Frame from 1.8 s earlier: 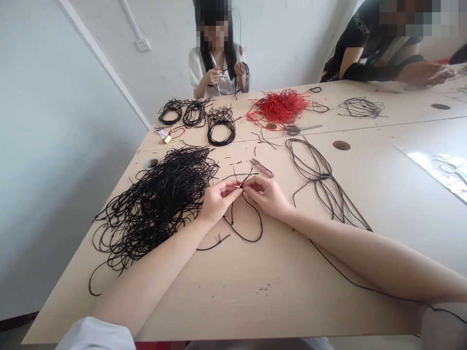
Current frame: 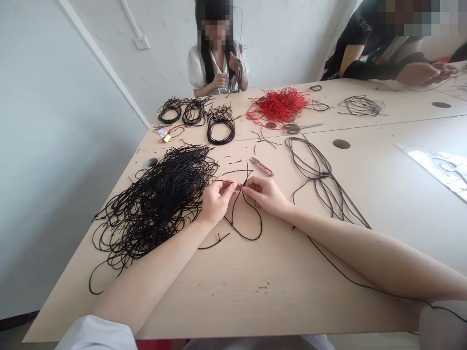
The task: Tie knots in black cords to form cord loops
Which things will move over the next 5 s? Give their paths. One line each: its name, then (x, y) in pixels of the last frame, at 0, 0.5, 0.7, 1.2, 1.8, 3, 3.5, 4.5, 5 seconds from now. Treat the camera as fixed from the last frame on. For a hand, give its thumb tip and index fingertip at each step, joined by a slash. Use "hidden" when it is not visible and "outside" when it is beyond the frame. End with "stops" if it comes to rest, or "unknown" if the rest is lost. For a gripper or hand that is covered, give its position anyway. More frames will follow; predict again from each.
left hand: (236, 184)/(236, 183) (241, 188)/(244, 187) (241, 188)/(243, 188) (241, 190)/(242, 193) (240, 188)/(241, 188) (234, 183)/(236, 185) (241, 188)/(242, 188) (246, 192)/(244, 190) (244, 192)/(247, 193)

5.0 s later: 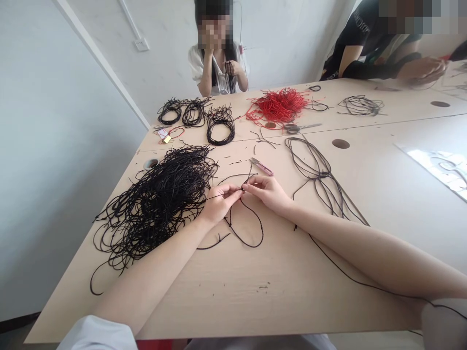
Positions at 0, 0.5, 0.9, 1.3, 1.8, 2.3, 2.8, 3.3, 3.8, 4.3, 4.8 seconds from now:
knotted black cord loop: (245, 211) (245, 210) (244, 210) (243, 208) (243, 209) (240, 208) (239, 208) (239, 209) (236, 209) (234, 213) (235, 219)
long thin black cord: (343, 272) (343, 272) (343, 272) (343, 272) (343, 272) (345, 267) (346, 267) (346, 268) (345, 265) (345, 259) (352, 261)
left hand: (244, 192)/(246, 193) (241, 189)/(242, 190) (241, 189)/(240, 192) (238, 187)/(237, 189) (240, 190)/(243, 192) (233, 183)/(236, 185) (233, 182)/(239, 186) (236, 183)/(240, 187) (240, 186)/(241, 193) (241, 188)/(242, 195) (249, 195)/(251, 204)

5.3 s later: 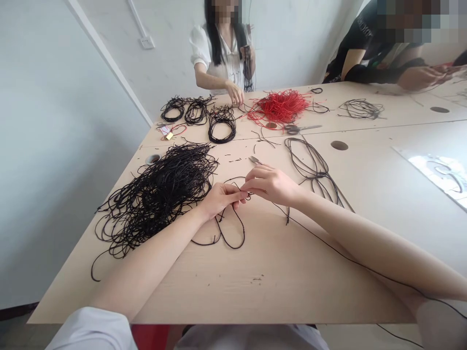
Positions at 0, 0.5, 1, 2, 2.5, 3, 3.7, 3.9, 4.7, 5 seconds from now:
knotted black cord loop: (232, 214) (233, 213) (237, 205) (236, 207) (238, 208) (239, 209) (238, 209) (238, 210) (239, 206) (231, 210)
long thin black cord: (343, 247) (343, 244) (341, 256) (341, 256) (339, 256) (339, 252) (340, 253) (339, 254) (345, 256) (342, 240)
left hand: (249, 195)/(248, 201) (248, 195)/(248, 200) (240, 182)/(243, 188) (242, 187)/(244, 184) (238, 182)/(239, 183) (244, 190)/(245, 193) (243, 191)/(242, 193) (243, 192)/(242, 194) (239, 184)/(237, 186) (226, 187)/(225, 190)
right hand: (247, 190)/(245, 192) (256, 165)/(254, 165) (242, 182)/(240, 186) (242, 184)/(247, 190) (242, 184)/(242, 187) (243, 186)/(242, 190) (246, 193)/(246, 190) (247, 195)/(247, 194) (265, 200)/(266, 192) (273, 186)/(277, 189)

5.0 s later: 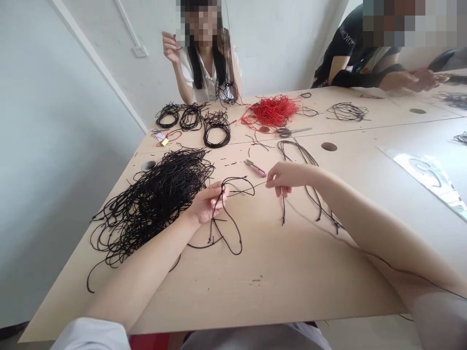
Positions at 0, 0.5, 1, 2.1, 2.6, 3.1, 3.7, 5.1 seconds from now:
knotted black cord loop: (228, 214) (222, 222) (236, 212) (234, 206) (235, 203) (236, 203) (236, 203) (234, 206)
long thin black cord: (336, 238) (295, 149) (267, 163) (259, 156) stops
left hand: (223, 191)/(222, 194) (224, 204)/(224, 207) (237, 192)/(235, 195) (236, 187)/(236, 187) (235, 186)/(233, 186) (232, 185)/(230, 185) (233, 183)/(231, 186) (240, 191)/(239, 193)
right hand: (268, 189)/(273, 191) (315, 107)/(307, 103) (267, 158)/(264, 161) (241, 184)/(243, 188) (241, 185)/(239, 187) (241, 185)/(240, 188) (242, 184)/(241, 189) (243, 193)/(243, 195)

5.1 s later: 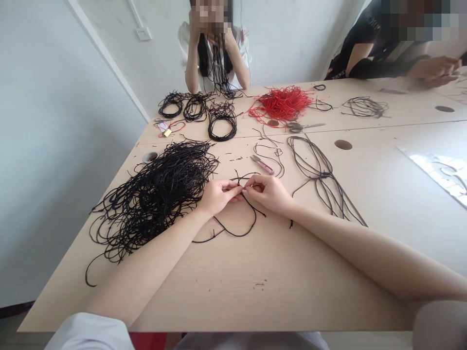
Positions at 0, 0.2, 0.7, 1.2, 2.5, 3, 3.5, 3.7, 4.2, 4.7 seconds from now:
knotted black cord loop: (239, 204) (240, 205) (238, 207) (238, 217) (240, 203) stops
left hand: (246, 188)/(245, 190) (247, 187)/(246, 189) (246, 190)/(246, 192) (255, 210)/(255, 213) (243, 186)/(243, 186) (245, 186)/(245, 189) (246, 188)/(244, 194) (244, 185)/(244, 190) stops
right hand: (249, 190)/(249, 192) (251, 186)/(254, 189) (250, 177)/(246, 180) (251, 172)/(247, 174) (247, 185)/(244, 185) (250, 188)/(247, 188) (247, 196)/(246, 199) (249, 191)/(244, 192) stops

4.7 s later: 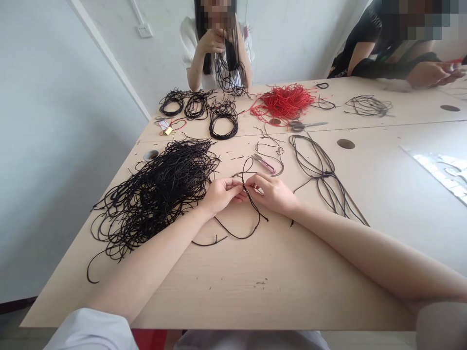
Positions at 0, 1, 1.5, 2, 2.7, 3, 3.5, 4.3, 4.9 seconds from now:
left hand: (246, 186)/(245, 188) (249, 190)/(247, 188) (249, 193)/(245, 195) (249, 196)/(247, 196) (251, 197)/(245, 198) (244, 183)/(243, 183) (242, 183)/(243, 183) (243, 182)/(243, 187) (246, 189)/(245, 191)
right hand: (251, 188)/(247, 188) (248, 182)/(252, 186) (249, 187)/(242, 186) (249, 186)/(247, 176) (251, 173)/(249, 172) (249, 178)/(245, 178) (248, 180)/(246, 183) (247, 183)/(247, 182) (249, 188)/(250, 189)

